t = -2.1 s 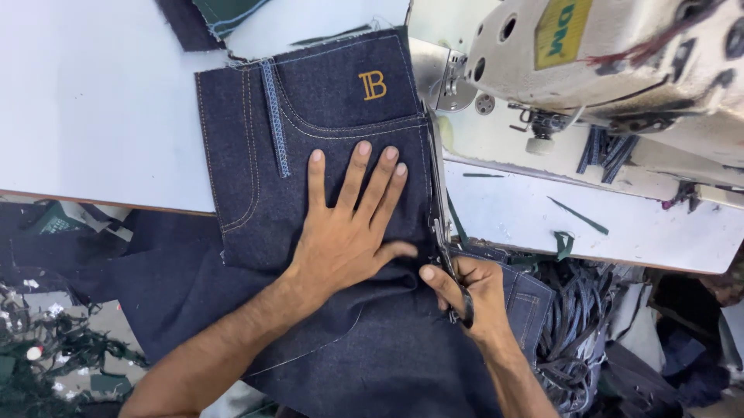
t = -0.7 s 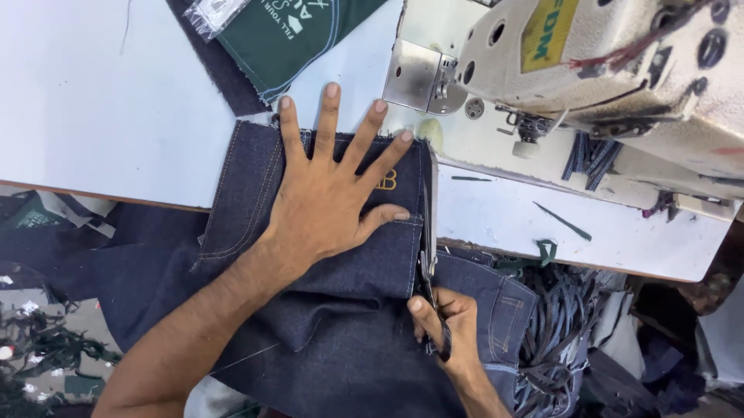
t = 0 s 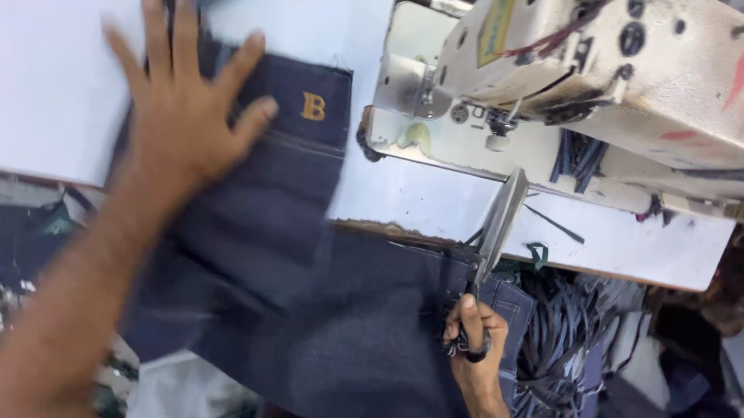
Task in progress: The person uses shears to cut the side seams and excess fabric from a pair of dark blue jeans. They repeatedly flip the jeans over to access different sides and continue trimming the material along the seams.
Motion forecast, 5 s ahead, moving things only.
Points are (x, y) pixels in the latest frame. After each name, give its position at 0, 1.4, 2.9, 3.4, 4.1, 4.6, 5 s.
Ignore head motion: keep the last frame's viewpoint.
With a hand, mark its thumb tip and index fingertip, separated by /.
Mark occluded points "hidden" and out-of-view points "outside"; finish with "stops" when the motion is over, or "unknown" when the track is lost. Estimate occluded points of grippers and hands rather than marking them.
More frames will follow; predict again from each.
large metal shears with black handles: (481, 269) (359, 215) (497, 188) stops
dark blue jeans panel with gold B logo: (232, 197) (171, 232) (217, 249) (413, 352) (337, 356) outside outside
dark blue jeans panel with coin pocket: (264, 33) (264, 33) (264, 33) (210, 119) (151, 212) (172, 412) (226, 349)
left hand: (277, 109)/(254, 40) (263, 169)/(264, 36) (288, 128)/(282, 68) unknown
right hand: (467, 300)/(452, 321) (392, 249)/(411, 273) (294, 203)/(356, 161) (516, 404)/(507, 384) (421, 346)/(434, 309) outside/(276, 368) (356, 322)/(337, 315)

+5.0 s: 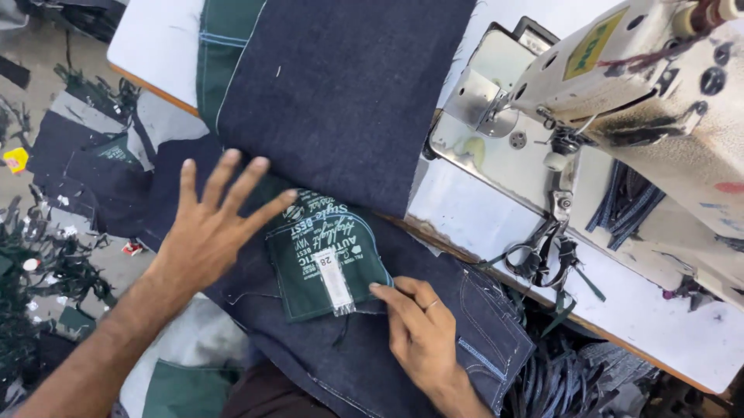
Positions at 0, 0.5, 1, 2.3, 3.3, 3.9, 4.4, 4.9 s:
large metal shears with black handles: (560, 207) (560, 207) (560, 207) (560, 207) (425, 295) (405, 282) (445, 317) (437, 284)
dark blue jeans panel with coin pocket: (308, 255) (303, 246) (327, 171) (320, 101) (255, 79) (257, 78) (279, 139) (329, 148)
dark blue jeans panel with gold B logo: (343, 93) (343, 93) outside hidden hidden hidden (315, 17) (315, 17)
left hand: (238, 224)/(294, 198) (243, 156)/(231, 130) outside (388, 180)/(418, 128) (410, 103)/(438, 83) (411, 106)/(442, 83) (382, 236)/(427, 200) (386, 241)/(425, 228)
right hand: (389, 301)/(378, 286) (382, 281)/(378, 272) (432, 243)/(430, 238) (459, 261)/(487, 242) (446, 347)/(437, 367) (413, 327)/(425, 356) (424, 369)/(423, 385) (421, 334)/(413, 337)

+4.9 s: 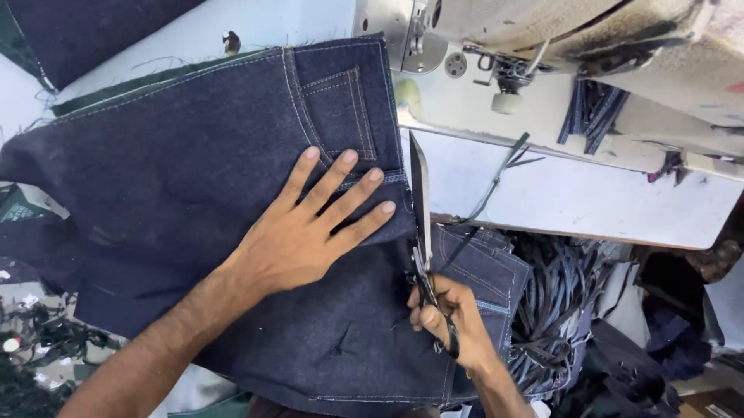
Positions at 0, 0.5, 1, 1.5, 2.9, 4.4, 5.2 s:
large metal shears with black handles: (422, 261) (419, 250) (417, 219) (416, 201) (413, 304) (396, 234) (375, 227)
dark blue jeans panel with coin pocket: (221, 186) (221, 183) (222, 188) (219, 188) (195, 165) (158, 166) (167, 192)
left hand: (351, 232)/(389, 206) (353, 235)/(393, 207) (353, 244)/(392, 215) (359, 268)/(379, 206) (364, 234)/(374, 213) (352, 267)/(367, 245) (345, 299)/(361, 280)
right hand: (421, 312)/(415, 305) (408, 290)/(419, 308) (401, 259)/(414, 280) (402, 241)/(410, 262) (433, 355)/(417, 354) (398, 281)/(416, 291) (379, 258)/(396, 273)

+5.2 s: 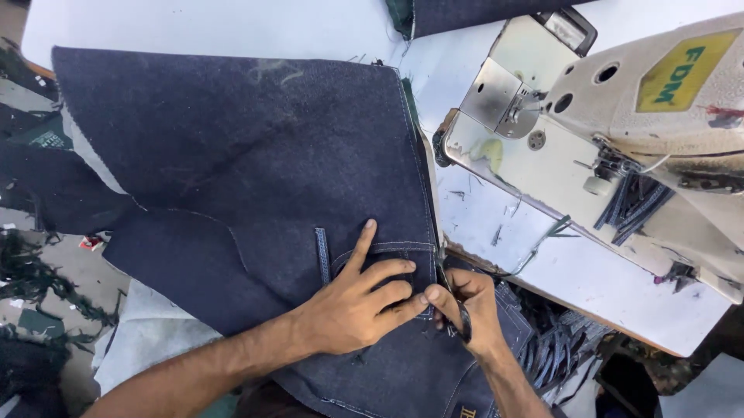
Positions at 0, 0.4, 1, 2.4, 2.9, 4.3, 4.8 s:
large metal shears with black handles: (442, 258) (441, 231) (437, 219) (451, 207) (454, 208) (544, 273) (574, 225)
dark blue jeans panel with coin pocket: (273, 174) (278, 178) (284, 188) (312, 185) (320, 187) stops
left hand: (405, 316)/(424, 302) (406, 323)/(422, 309) (410, 333)/(426, 318) (347, 146)/(450, 3) (357, 156)/outside (415, 160)/(462, 58) (423, 147)/(467, 69)
right hand: (430, 286)/(435, 303) (425, 265)/(439, 290) (431, 252)/(434, 271) (437, 242)/(460, 272) (438, 244)/(462, 274) (520, 308)/(522, 320) (414, 323)/(439, 293)

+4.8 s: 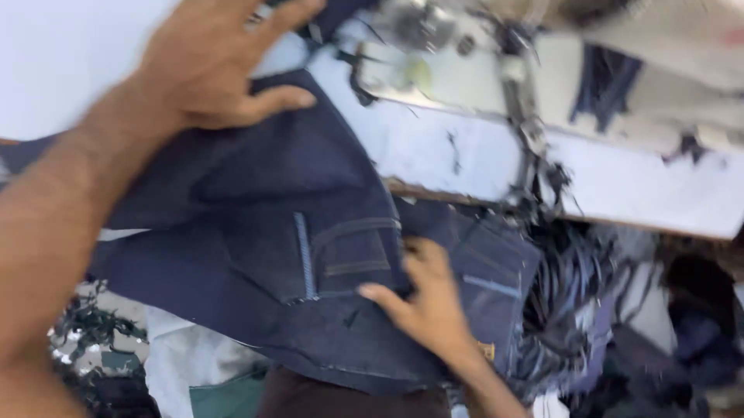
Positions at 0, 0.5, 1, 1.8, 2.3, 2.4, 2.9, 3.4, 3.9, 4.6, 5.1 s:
large metal shears with black handles: (530, 139) (530, 139) (530, 139) (530, 139) (530, 139) (530, 139) (530, 139) (530, 139) (530, 139) (504, 259) (423, 234)
dark blue jeans panel with coin pocket: (256, 186) (326, 277) (358, 290) (377, 313) stops
dark blue jeans panel with gold B logo: (343, 12) hidden hidden (243, 187) (127, 156) (119, 163) (100, 189) (147, 119) (259, 175) (266, 165) (260, 171)
right hand: (375, 289)/(397, 252) (525, 304)/(519, 281) (428, 313)/(433, 291) (351, 219)/(357, 195) (239, 222)/(243, 193) (232, 216)/(227, 196) (179, 244)/(186, 247) (233, 215)/(253, 231) (420, 225)/(438, 210) (502, 301)/(508, 314) (402, 285)/(441, 276)

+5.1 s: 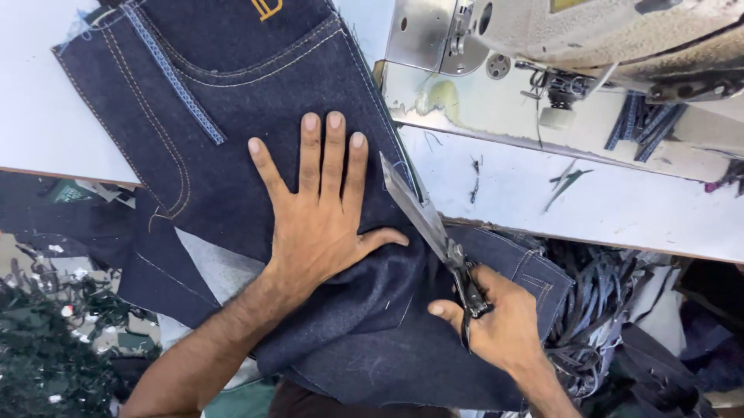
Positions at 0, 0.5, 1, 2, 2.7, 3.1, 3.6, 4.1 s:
large metal shears with black handles: (453, 255) (446, 258) (443, 252) (425, 241) (429, 233) (434, 256) (426, 252) (424, 225)
dark blue jeans panel with gold B logo: (285, 197) (291, 208) (297, 223) (292, 213) (300, 239) (304, 238) (295, 254) (295, 255)
left hand: (405, 243)/(354, 137) (400, 243)/(356, 143) (395, 247)/(367, 170) (373, 159)/(333, 61) (383, 214)/(354, 123) (371, 129)/(345, 50) (377, 171)/(344, 74) (379, 182)/(340, 79)
right hand: (431, 310)/(471, 299) (437, 297)/(459, 320) (425, 307)/(457, 304) (415, 279)/(430, 303) (416, 274)/(430, 299) (438, 297)/(440, 313) (444, 302)/(427, 304) (409, 266)/(423, 280)

